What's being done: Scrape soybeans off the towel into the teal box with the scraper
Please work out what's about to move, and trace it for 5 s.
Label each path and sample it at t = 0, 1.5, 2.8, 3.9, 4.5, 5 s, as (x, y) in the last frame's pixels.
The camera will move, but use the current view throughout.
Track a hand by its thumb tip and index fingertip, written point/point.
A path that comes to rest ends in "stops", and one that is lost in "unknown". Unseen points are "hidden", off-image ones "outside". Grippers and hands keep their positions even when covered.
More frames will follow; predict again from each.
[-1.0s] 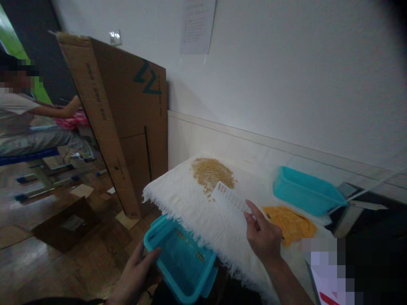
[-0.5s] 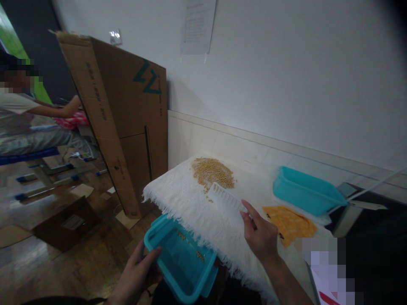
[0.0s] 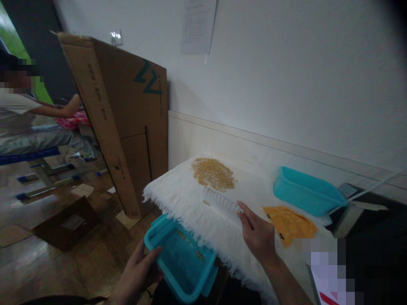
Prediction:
white slotted scraper: (222, 206) (226, 198) (221, 201) (208, 225) (221, 189) (219, 189)
right hand: (241, 213)/(236, 204) (242, 210)/(241, 203) (237, 211)/(233, 203) (232, 232)/(225, 228) (237, 194)/(234, 189) (233, 197)/(231, 192)

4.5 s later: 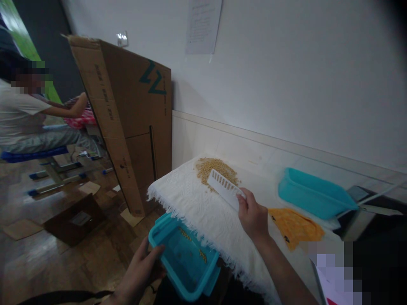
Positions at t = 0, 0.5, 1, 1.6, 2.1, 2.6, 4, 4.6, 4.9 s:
white slotted scraper: (225, 189) (223, 189) (219, 193) (216, 194) (214, 197) (211, 199) (204, 217) (234, 188) (228, 192)
right hand: (241, 195)/(238, 190) (237, 197)/(235, 192) (235, 199)/(232, 194) (234, 201)/(230, 196) (232, 202)/(228, 198) (231, 203)/(227, 200) (230, 214)/(226, 214) (250, 196)/(251, 194) (245, 197)/(245, 194)

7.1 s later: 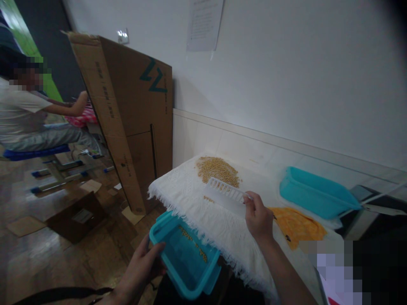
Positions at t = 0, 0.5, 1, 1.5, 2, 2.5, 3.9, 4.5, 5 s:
teal plastic box with latches: (185, 254) (185, 254) (185, 255) (186, 255) (186, 255) (186, 255) (179, 246) (180, 248) (183, 253)
white slotted scraper: (225, 196) (223, 197) (219, 201) (215, 203) (214, 205) (203, 232) (206, 199) (199, 227) (218, 186)
right hand: (246, 197)/(244, 195) (244, 197)/(241, 195) (240, 200)/(236, 199) (236, 204)/(232, 202) (235, 209)/(231, 208) (227, 239)/(221, 235) (225, 203)/(222, 201) (225, 227)/(220, 224) (236, 184)/(234, 182)

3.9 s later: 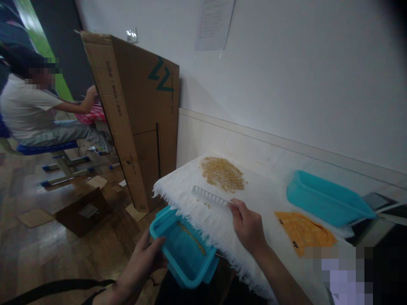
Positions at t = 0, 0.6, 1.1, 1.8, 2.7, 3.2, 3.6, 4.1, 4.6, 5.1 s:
teal plastic box with latches: (184, 247) (185, 248) (187, 254) (188, 254) (192, 255) stops
white slotted scraper: (212, 200) (205, 229) (224, 188) (254, 182) (243, 183) (240, 187) (236, 188) (233, 189) stops
left hand: (169, 232)/(164, 229) (173, 234)/(168, 230) (172, 234)/(166, 229) (174, 236)/(166, 231) (180, 239)/(173, 228) (178, 238)/(170, 231) stops
right hand: (232, 206)/(228, 203) (233, 230)/(227, 227) (242, 186)/(240, 184) (272, 185)/(270, 182) (252, 190)/(253, 196) (251, 191)/(249, 195) (248, 191)/(246, 197) (245, 192)/(243, 198) (244, 193)/(244, 200) (244, 192)/(247, 202)

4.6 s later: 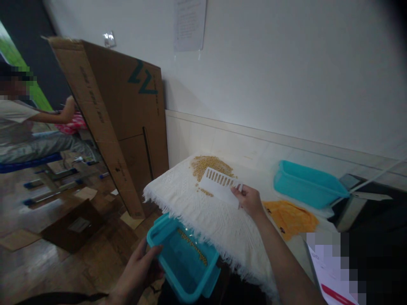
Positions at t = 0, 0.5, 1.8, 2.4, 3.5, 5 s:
white slotted scraper: (219, 186) (219, 188) (216, 190) (209, 196) (216, 191) (210, 202)
right hand: (231, 188)/(232, 194) (229, 187)/(235, 197) (225, 190)/(232, 198) (218, 200)/(222, 210) (227, 195)/(228, 202) (224, 204)/(223, 210)

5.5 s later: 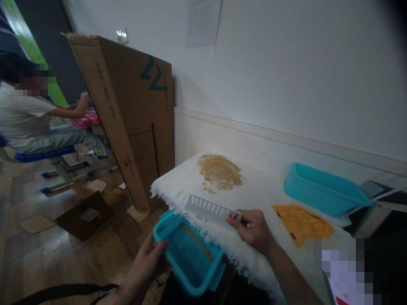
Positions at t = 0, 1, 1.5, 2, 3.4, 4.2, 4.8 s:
teal plastic box with latches: (189, 252) hidden hidden (187, 267) (184, 249) (187, 251) (188, 253)
white slotted scraper: (211, 213) (233, 189) (236, 190) (238, 192) (230, 183) (231, 192) (232, 195)
pile of soybeans: (219, 171) (219, 167) (219, 167) (219, 167) (213, 166) (218, 168) (218, 169)
right hand: (225, 216)/(237, 233) (249, 192)/(246, 202) (251, 190)/(248, 199) (253, 190)/(250, 197) (241, 186)/(242, 195) (244, 196)/(247, 208) (246, 200)/(248, 212)

